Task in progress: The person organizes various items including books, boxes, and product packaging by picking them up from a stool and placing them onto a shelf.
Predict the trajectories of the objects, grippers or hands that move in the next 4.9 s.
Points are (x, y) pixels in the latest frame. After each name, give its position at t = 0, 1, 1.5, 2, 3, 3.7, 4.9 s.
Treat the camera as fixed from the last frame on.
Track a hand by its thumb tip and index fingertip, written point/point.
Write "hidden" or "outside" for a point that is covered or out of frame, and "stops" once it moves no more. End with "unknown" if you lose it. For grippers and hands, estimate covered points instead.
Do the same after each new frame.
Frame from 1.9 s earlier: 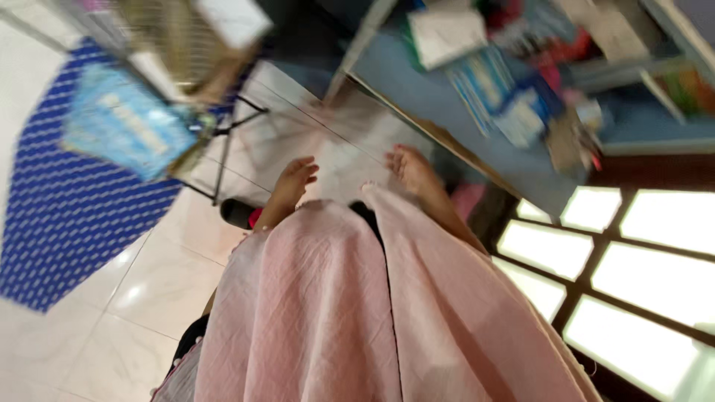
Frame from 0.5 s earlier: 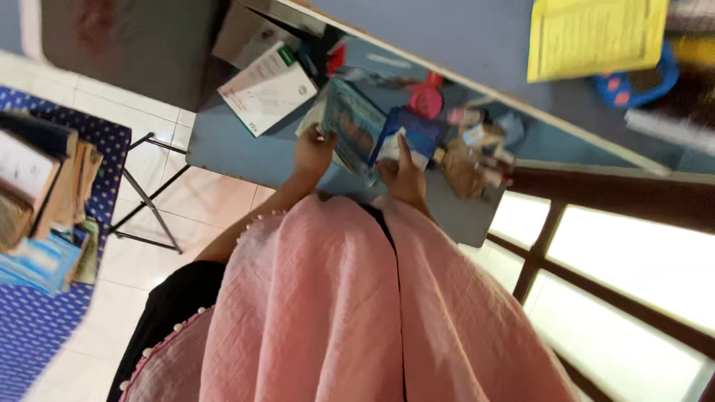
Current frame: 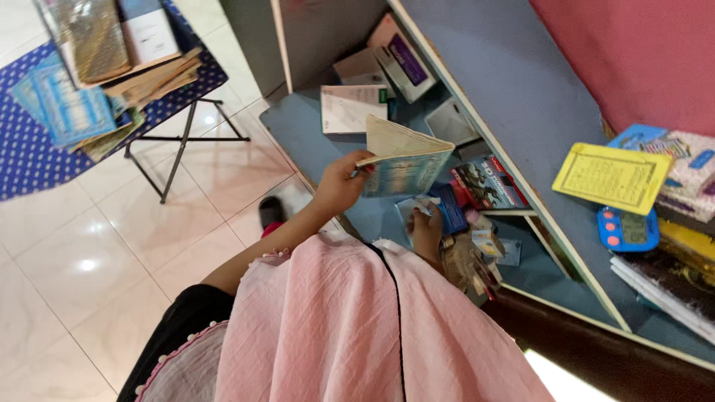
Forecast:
blue ornate booklet: (404, 165) (42, 251) outside (9, 109) (72, 100) stops
left hand: (369, 170)/(376, 162) outside outside outside/(12, 148) (14, 195)/(14, 187) (121, 297)/(118, 285) (350, 259)/(350, 246)
right hand: (416, 210)/(425, 201) (106, 236)/(106, 231) (28, 228)/(14, 222) (63, 109)/(61, 105) (84, 147)/(92, 142) (127, 245)/(126, 241) (449, 238)/(466, 222)

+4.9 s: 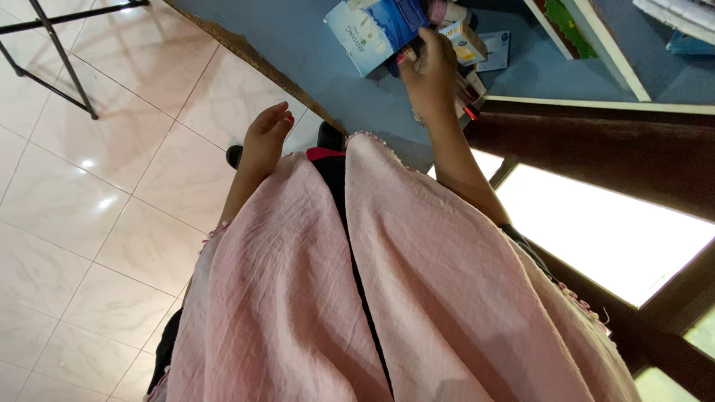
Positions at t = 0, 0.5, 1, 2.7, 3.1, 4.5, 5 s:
blue ornate booklet: hidden hidden hidden hidden outside (87, 135) outside
left hand: (288, 121)/(286, 106) (280, 125)/(279, 108) (276, 122)/(276, 107) (206, 93)/(215, 84) (205, 72)/(215, 56) (81, 162)/(88, 156) outside

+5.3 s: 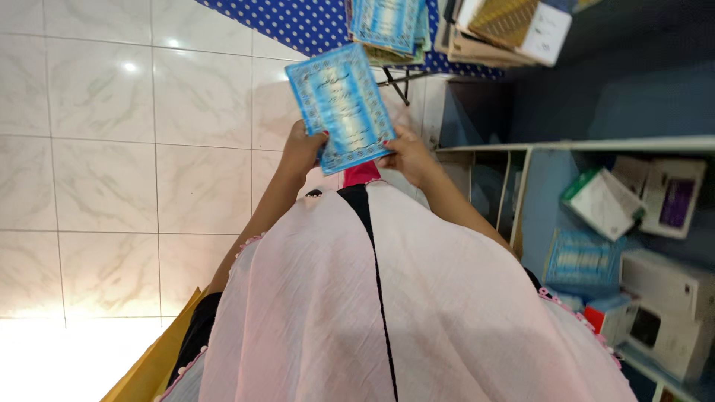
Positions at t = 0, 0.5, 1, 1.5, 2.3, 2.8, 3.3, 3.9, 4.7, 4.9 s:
blue ornate booklet: (341, 108) outside outside stops
blue ornate booklet: (581, 259) (581, 259) (581, 259) (581, 259) (581, 259) (581, 259) (581, 259) (577, 262) (586, 274) (555, 241)
left hand: (324, 132)/(319, 122) (322, 29)/(317, 30) (322, 24)/(324, 23) (282, 73)/(288, 71) (371, 142)/(372, 133) (481, 196)/(483, 192) (558, 192)/(562, 188) (587, 212)/(591, 213) (542, 237)/(542, 227) (515, 231)/(517, 228)
right hand: (387, 139)/(379, 128) (411, 20)/(410, 16) (403, 53)/(401, 55) (375, 101)/(372, 100) (461, 176)/(458, 169) (596, 301)/(597, 295) (709, 312)/outside (550, 254)/(567, 282) (594, 308)/(597, 299) (571, 273)/(567, 263)

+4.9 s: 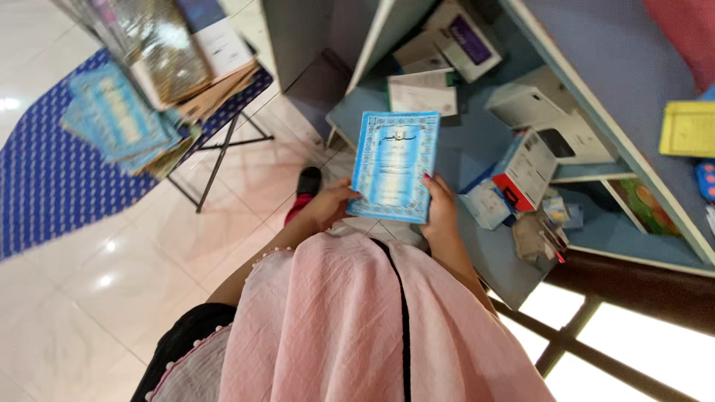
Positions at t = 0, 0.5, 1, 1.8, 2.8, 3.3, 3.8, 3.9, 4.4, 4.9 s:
blue ornate booklet: (394, 166) (167, 133) (65, 121) (119, 121) stops
white Pixel phone box: (572, 140) (572, 140) (572, 140) (572, 140) hidden hidden hidden hidden (556, 135) (544, 163)
left hand: (358, 190)/(364, 183) (140, 185)/(146, 162) (2, 236)/(19, 226) (171, 187)/(178, 176) (447, 173)/(451, 164) (474, 130)/(471, 125) (441, 165)/(437, 159) (425, 180)/(423, 173) (392, 218)/(389, 210) (332, 224)/(331, 213)
right hand: (426, 179)/(420, 172) (243, 176)/(232, 172) (123, 140)/(115, 135) (277, 175)/(275, 173) (548, 256)/(546, 246) (614, 237)/(615, 233) (562, 178)/(575, 166) (556, 162)/(574, 154) (545, 147)/(571, 126) (530, 188)/(564, 177)

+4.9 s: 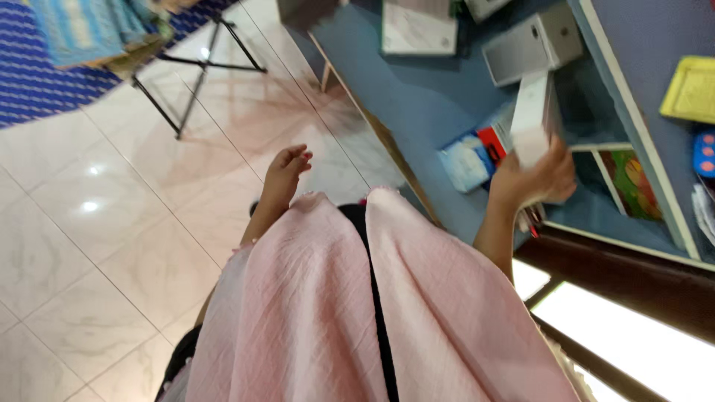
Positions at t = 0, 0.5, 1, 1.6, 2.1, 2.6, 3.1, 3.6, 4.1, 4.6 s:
white Pixel phone box: (534, 117) (122, 148) outside outside outside outside stops
red and white earphone box: (499, 136) (499, 136) (499, 136) (499, 136) (499, 136) (499, 136) (499, 136) (499, 136) (513, 127) (500, 138)
left hand: (302, 157)/(304, 147) (124, 192)/(82, 167) outside outside outside (112, 120)/(124, 113) (300, 197)/(308, 188) (419, 121)/(421, 118) (445, 86)/(447, 83) (373, 118)/(377, 109)
right hand: (516, 147)/(552, 137) (175, 155)/(153, 118) outside outside/(4, 51) (21, 54)/(38, 31) (235, 131)/(243, 125) (351, 270)/(354, 265) (453, 218)/(449, 217) (507, 165)/(496, 170) (507, 183)/(498, 175)

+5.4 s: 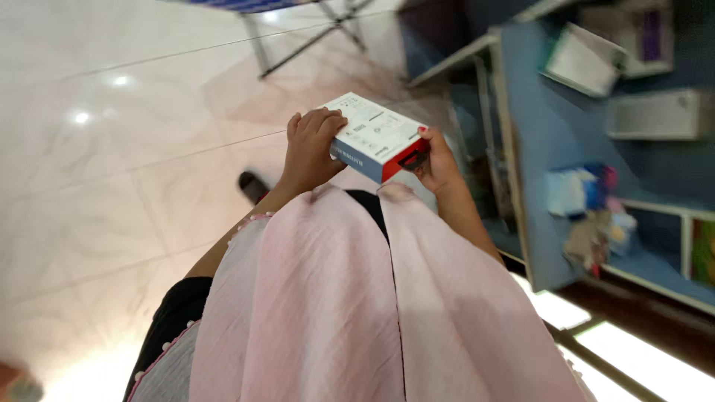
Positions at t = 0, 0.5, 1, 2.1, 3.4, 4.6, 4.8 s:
red and white earphone box: (374, 136) (110, 63) outside outside outside outside hidden
white iPhone box: (657, 115) (657, 115) (657, 115) hidden hidden (596, 114) (508, 78)
left hand: (347, 155)/(341, 119) (88, 73)/(72, 80) outside outside (585, 55)/(617, 31) (496, 111)/(491, 85) (460, 110)/(452, 57)
right hand: (424, 129)/(409, 138) (188, 61)/(181, 64) outside (310, 79)/(310, 84) (562, 150)/(565, 152) (596, 135)/(638, 109) (528, 94)/(549, 52)

